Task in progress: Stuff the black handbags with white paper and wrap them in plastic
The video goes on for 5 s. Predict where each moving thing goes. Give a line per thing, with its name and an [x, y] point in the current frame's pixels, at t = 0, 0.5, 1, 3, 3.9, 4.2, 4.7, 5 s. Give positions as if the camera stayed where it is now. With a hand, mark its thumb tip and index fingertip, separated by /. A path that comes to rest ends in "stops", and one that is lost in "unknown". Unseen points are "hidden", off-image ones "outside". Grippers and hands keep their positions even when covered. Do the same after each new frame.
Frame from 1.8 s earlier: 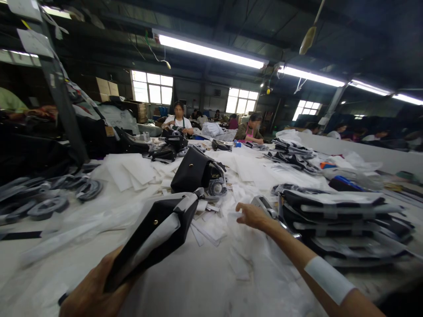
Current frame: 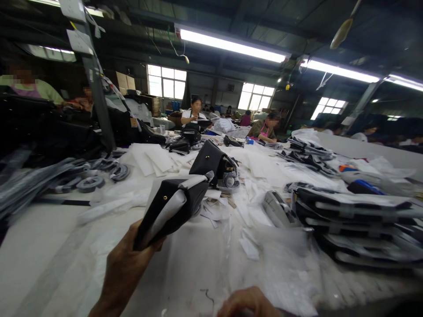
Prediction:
black handbag with white foam padding and coiled strap: [172, 208] [171, 207] [169, 206] [192, 255] [187, 251] [186, 249] [188, 252] [188, 251]
translucent plastic strip: hidden [236, 263] [209, 246] hidden [213, 230] [211, 248] [211, 253] [209, 282]
left hand: [161, 235]/[149, 223] [160, 236]/[148, 224] [159, 235]/[146, 222] [192, 292]/[203, 274] [191, 282]/[201, 263] [198, 285]/[202, 267] [205, 284]/[212, 257] [210, 285]/[216, 267]

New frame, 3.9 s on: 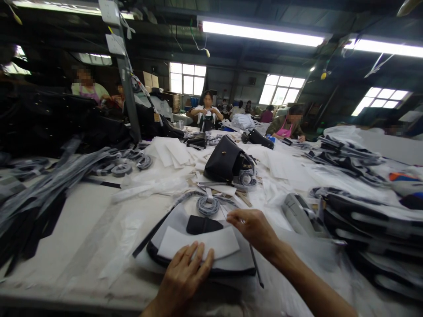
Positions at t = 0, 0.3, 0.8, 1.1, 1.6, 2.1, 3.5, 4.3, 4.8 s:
translucent plastic strip: [226, 225] [223, 241] [223, 245] [220, 272] [220, 298] [225, 295] [224, 254] [223, 251] [223, 257]
left hand: [203, 269]/[213, 253] [209, 273]/[214, 257] [216, 274]/[224, 250] [221, 276]/[228, 261] [218, 274]/[227, 256] [220, 276]/[230, 262] [214, 279]/[230, 269] [211, 277]/[228, 270] [218, 268]/[219, 277]
right hand: [229, 220]/[228, 224] [225, 256]/[221, 266] [223, 258]/[220, 266] outside [235, 316]/[222, 312] outside [237, 248]/[231, 239] [232, 299]/[215, 272] [233, 295]/[225, 305]

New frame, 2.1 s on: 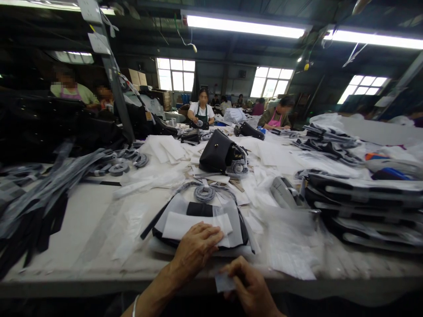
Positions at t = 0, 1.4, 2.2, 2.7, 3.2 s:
translucent plastic strip: [221, 260] [220, 230] [218, 227] [219, 231] [219, 223]
left hand: [217, 247]/[225, 235] [212, 248]/[225, 240] [209, 247]/[223, 240] [215, 240]/[216, 246] [214, 244]/[217, 246]
right hand: [230, 274]/[227, 276] [230, 224]/[225, 218] [227, 260]/[212, 242] [227, 255]/[221, 263] [223, 233]/[223, 240]

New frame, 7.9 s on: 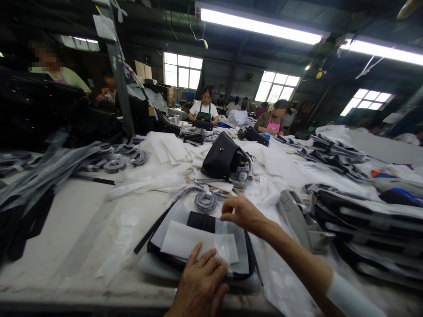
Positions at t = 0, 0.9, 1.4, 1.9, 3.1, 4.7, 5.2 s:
black handbag with white foam padding and coiled strap: [200, 239] [204, 241] [214, 239] [214, 240] [218, 236] hidden hidden
translucent plastic strip: [222, 241] [224, 241] [233, 238] [233, 237] [238, 237] hidden hidden
translucent plastic strip: hidden hidden hidden hidden hidden [279, 247] [303, 256]
left hand: [225, 282]/[230, 268] [166, 256]/[180, 242] [175, 261]/[191, 249] [169, 276]/[176, 240] [188, 271]/[199, 251] unknown
right hand: [221, 220]/[222, 216] [210, 271]/[200, 253] [209, 264]/[197, 245] [201, 268]/[190, 248] [198, 257]/[189, 243] [277, 238]/[277, 232] [301, 226]/[298, 228]

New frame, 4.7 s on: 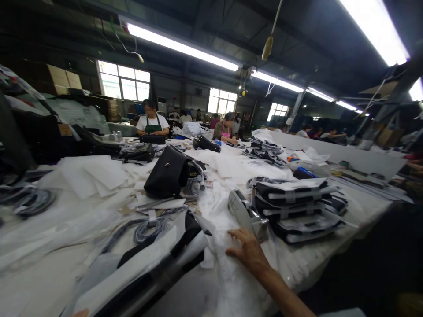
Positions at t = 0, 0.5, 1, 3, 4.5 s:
black handbag with white foam padding and coiled strap: hidden hidden [128, 269] [138, 301] [145, 295]
translucent plastic strip: hidden hidden [157, 240] [173, 271] hidden
translucent plastic strip: [231, 255] [247, 257] [190, 292] hidden [137, 249]
right hand: [229, 247]/[228, 240] [243, 226]/[243, 228] [173, 313]/[185, 309] [171, 279]/[164, 284] [147, 259]/[139, 247]

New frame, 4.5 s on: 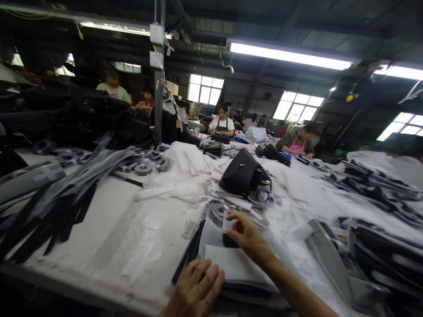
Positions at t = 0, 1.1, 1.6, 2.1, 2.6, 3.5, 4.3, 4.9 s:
black handbag with white foam padding and coiled strap: [235, 260] [245, 257] [247, 261] [248, 260] [249, 263] [249, 262] [246, 260] [236, 256]
translucent plastic strip: hidden [272, 265] [273, 267] [274, 266] [273, 267] [275, 268] [271, 267] [262, 264]
translucent plastic strip: [227, 222] [229, 290] [228, 288] [228, 306] [227, 308] [225, 266] [222, 251] [225, 249]
left hand: [214, 290]/[225, 274] [216, 284]/[230, 274] [218, 286]/[230, 275] [221, 296]/[227, 274] [223, 292]/[232, 287] [219, 299]/[232, 287] [221, 270]/[226, 275] unknown
right hand: [231, 234]/[226, 222] outside outside [232, 283]/[229, 288] outside [229, 293]/[224, 301] [228, 271]/[227, 272] [301, 239]/[297, 241]

